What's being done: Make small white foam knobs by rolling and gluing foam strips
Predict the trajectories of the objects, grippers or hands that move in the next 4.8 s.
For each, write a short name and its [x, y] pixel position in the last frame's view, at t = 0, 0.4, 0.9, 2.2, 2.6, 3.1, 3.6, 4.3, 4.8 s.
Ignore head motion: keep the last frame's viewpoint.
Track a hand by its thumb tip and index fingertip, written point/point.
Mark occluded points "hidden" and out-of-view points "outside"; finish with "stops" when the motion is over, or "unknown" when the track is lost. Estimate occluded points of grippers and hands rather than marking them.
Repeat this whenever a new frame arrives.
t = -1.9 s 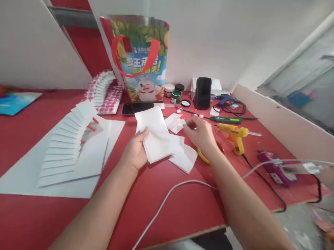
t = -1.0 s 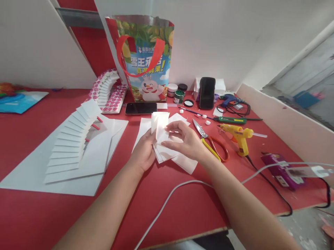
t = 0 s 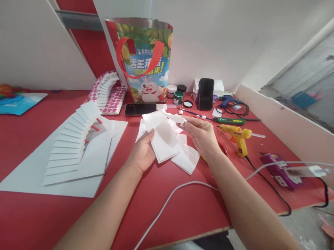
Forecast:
stack of white paper sheets: [162, 140] [164, 143] [164, 143] hidden [155, 132] [156, 132] [165, 148] [154, 138] [167, 143]
thin white paper sheet: [175, 119] [169, 127] [176, 131] hidden hidden hidden hidden hidden hidden
thin white paper sheet: hidden hidden hidden [175, 123] [181, 127] [182, 131] [165, 117] [152, 129] [167, 141]
left hand: [156, 128]/[160, 123] [156, 129]/[159, 124] [160, 131]/[166, 126] unknown
right hand: [183, 123]/[182, 120] [181, 125]/[182, 125] [185, 118]/[187, 122] [183, 130]/[176, 125] [186, 132]/[184, 130] [190, 120]/[190, 124] [188, 133]/[181, 129] [170, 151]/[164, 148] [175, 128]/[177, 126]

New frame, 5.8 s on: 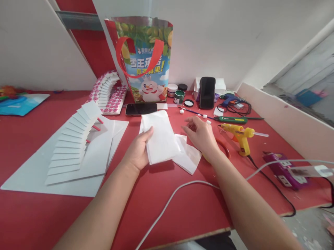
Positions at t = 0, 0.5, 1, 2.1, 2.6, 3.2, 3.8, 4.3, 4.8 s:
stack of white paper sheets: [161, 137] [148, 131] [153, 133] [155, 134] [156, 135] [158, 136] [165, 148] [161, 138] [163, 139]
thin white paper sheet: [181, 144] [172, 143] [179, 130] [156, 130] hidden hidden hidden hidden hidden
thin white paper sheet: [188, 160] [188, 160] [188, 160] [188, 160] [183, 160] [190, 123] [171, 139] [192, 112] [159, 126]
left hand: [154, 127]/[161, 125] [143, 123]/[150, 121] [152, 126]/[135, 110] [152, 122]/[153, 124] unknown
right hand: [182, 128]/[184, 124] [175, 150]/[174, 143] [183, 124]/[188, 132] [162, 143]/[165, 143] [185, 170]/[183, 155] [197, 117]/[196, 114] [178, 122]/[180, 125] [203, 113]/[202, 114] [161, 142]/[161, 143]

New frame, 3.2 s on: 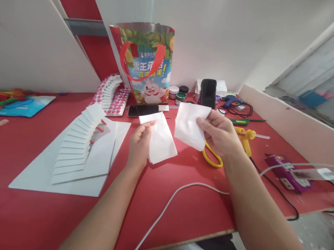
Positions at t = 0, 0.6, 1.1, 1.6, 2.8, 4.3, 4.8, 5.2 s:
stack of white paper sheets: [159, 138] [167, 149] [162, 139] [164, 140] [169, 142] [171, 133] [168, 140] [171, 131]
thin white paper sheet: [191, 125] [172, 141] [193, 115] [161, 128] [169, 141] hidden hidden hidden
left hand: [152, 127]/[154, 122] [166, 131]/[166, 135] [154, 127]/[160, 129] [162, 129]/[163, 135] [166, 131]/[166, 129] [157, 128]/[157, 129] stops
right hand: [197, 119]/[197, 117] [180, 124]/[181, 126] [204, 115]/[203, 116] [163, 144]/[163, 144] [176, 131]/[179, 127] [174, 130]/[174, 129] [168, 163]/[169, 135] [166, 147]/[175, 127]

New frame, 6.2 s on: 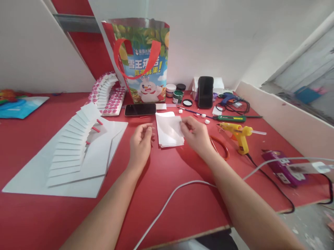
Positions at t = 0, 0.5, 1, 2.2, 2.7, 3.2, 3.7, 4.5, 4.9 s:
thin white paper sheet: [171, 128] [165, 123] [168, 123] [176, 138] [177, 147] [175, 137] [181, 147] [178, 147] [175, 144]
left hand: [152, 126]/[153, 127] [155, 126]/[148, 113] [155, 128]/[157, 122] [160, 130]/[157, 132] [163, 132]/[160, 139] [160, 131]/[160, 131] [155, 136]/[161, 138] [166, 134]/[162, 138] [163, 131]/[161, 142]
right hand: [181, 124]/[181, 128] [183, 122]/[183, 118] [183, 124]/[182, 119] [182, 131]/[183, 131] [176, 139]/[180, 138] [182, 129]/[180, 126] [182, 120]/[175, 129] [175, 136]/[173, 140] [169, 141]/[175, 139]

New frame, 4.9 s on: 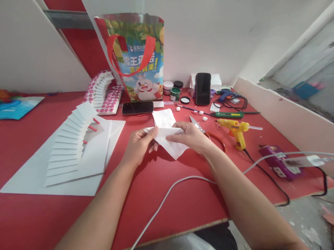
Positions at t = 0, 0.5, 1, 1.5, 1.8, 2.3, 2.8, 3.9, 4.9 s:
thin white paper sheet: [172, 141] [173, 138] [177, 143] [181, 159] [189, 155] [192, 154] [185, 154] [167, 140] [166, 143]
left hand: [159, 128]/[158, 139] [156, 133]/[160, 131] [156, 130]/[156, 131] [163, 137]/[165, 139] [166, 136]/[166, 138] [164, 138]/[165, 139] [164, 136]/[164, 136] [164, 144]/[160, 150] [164, 143]/[159, 149]
right hand: [166, 138]/[172, 136] [180, 136]/[171, 131] [189, 141]/[182, 143] [159, 149]/[157, 154] [164, 135]/[168, 145] [162, 138]/[169, 144] [164, 135]/[167, 142] [170, 142]/[175, 148] [169, 140]/[175, 147]

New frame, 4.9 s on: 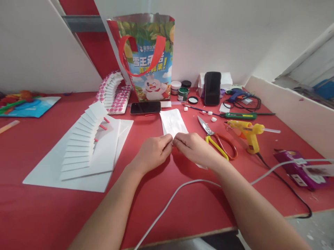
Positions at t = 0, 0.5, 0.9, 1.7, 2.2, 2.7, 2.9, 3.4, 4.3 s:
thin white paper sheet: [174, 144] [167, 141] [173, 140] [182, 153] [184, 153] [182, 148] [184, 149] [185, 150] [183, 153]
left hand: [172, 144]/[166, 150] [168, 137]/[166, 145] [173, 134]/[171, 144] [171, 138]/[172, 130] [173, 137]/[178, 131] [170, 133]/[174, 134] [170, 134]/[174, 134] [170, 135]/[174, 136] [171, 138]/[176, 134]
right hand: [177, 141]/[183, 149] [176, 141]/[173, 144] [175, 136]/[177, 143] [174, 132]/[173, 139] [173, 134]/[174, 139] [173, 126]/[171, 137] [171, 128]/[173, 141] [170, 135]/[172, 140] [174, 135]/[174, 139]

